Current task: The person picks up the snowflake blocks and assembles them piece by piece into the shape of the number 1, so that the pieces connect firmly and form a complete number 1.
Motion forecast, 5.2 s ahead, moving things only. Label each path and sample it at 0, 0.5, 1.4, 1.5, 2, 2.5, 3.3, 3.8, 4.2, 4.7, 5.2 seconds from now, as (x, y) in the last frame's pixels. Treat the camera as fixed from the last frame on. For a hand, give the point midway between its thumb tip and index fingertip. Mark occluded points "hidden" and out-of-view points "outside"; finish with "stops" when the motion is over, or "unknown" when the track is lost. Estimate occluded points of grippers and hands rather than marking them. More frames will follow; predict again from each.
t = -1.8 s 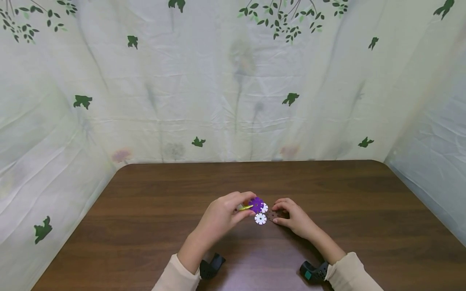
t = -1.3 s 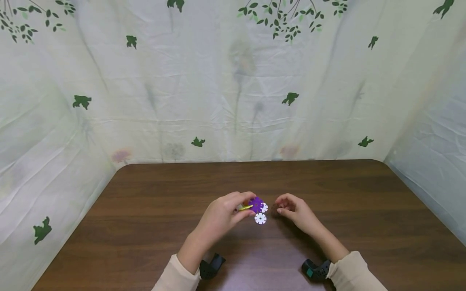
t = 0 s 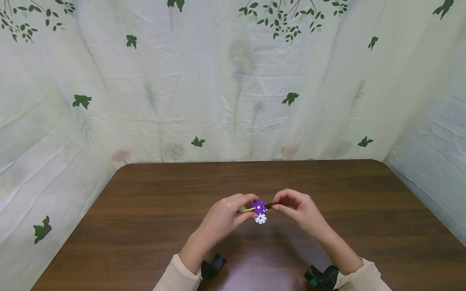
multicolored snowflake block chain: (251, 209) (251, 210) (251, 212) (250, 214) (247, 215) (246, 214) (236, 204) (234, 202) (233, 202) (234, 203) (239, 207)
brown snowflake block: (271, 205) (269, 206) (268, 207) (267, 208) (263, 210) (260, 212) (250, 199) (247, 197) (246, 197) (249, 199) (253, 203)
white snowflake block: (261, 218) (261, 218) (261, 218) (261, 218) (261, 218) (261, 218) (261, 218) (260, 219) (261, 221) (268, 208) (273, 200)
left hand: (251, 208) (252, 210) (254, 213) (254, 214) (254, 214) (252, 213) (242, 201) (239, 199) (238, 199) (240, 201) (244, 205)
right hand: (266, 205) (266, 206) (264, 208) (263, 208) (259, 210) (259, 207) (257, 213) (253, 219) (254, 219) (261, 206) (267, 200)

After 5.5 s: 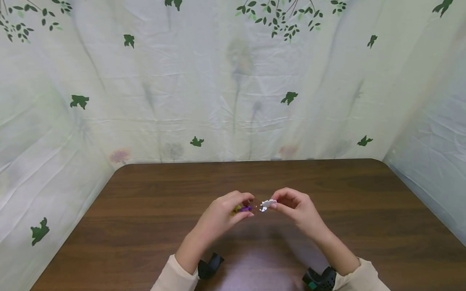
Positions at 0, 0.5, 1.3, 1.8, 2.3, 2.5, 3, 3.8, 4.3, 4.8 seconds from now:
brown snowflake block: (256, 206) (256, 208) (256, 209) (256, 210) (256, 210) (255, 210) (255, 207) (251, 211) (245, 207) (243, 205)
white snowflake block: (269, 203) (268, 205) (266, 207) (266, 207) (265, 208) (264, 207) (266, 204) (260, 210) (254, 205) (251, 203)

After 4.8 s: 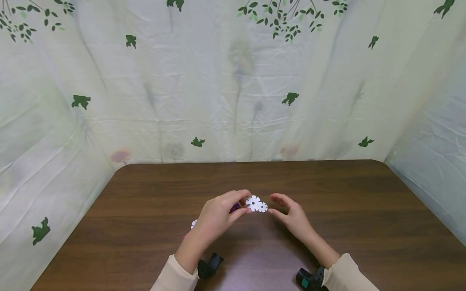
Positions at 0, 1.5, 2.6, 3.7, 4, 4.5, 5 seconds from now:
multicolored snowflake block chain: (234, 209) (226, 201) (234, 207) (237, 210) (241, 212) (253, 224) (259, 224)
brown snowflake block: (244, 205) (235, 196) (244, 204) (247, 206) (254, 204) (260, 203) (263, 203)
white snowflake block: (253, 203) (244, 191) (253, 201) (256, 202) (264, 199) (265, 193) (264, 192)
white snowflake block: (262, 207) (268, 198) (267, 195) (265, 197) (272, 190) (270, 182) (267, 181)
left hand: (244, 204) (235, 194) (245, 203) (249, 205) (251, 205) (255, 207) (256, 208)
right hand: (263, 203) (261, 197) (262, 196) (260, 197) (266, 190) (267, 185) (262, 192)

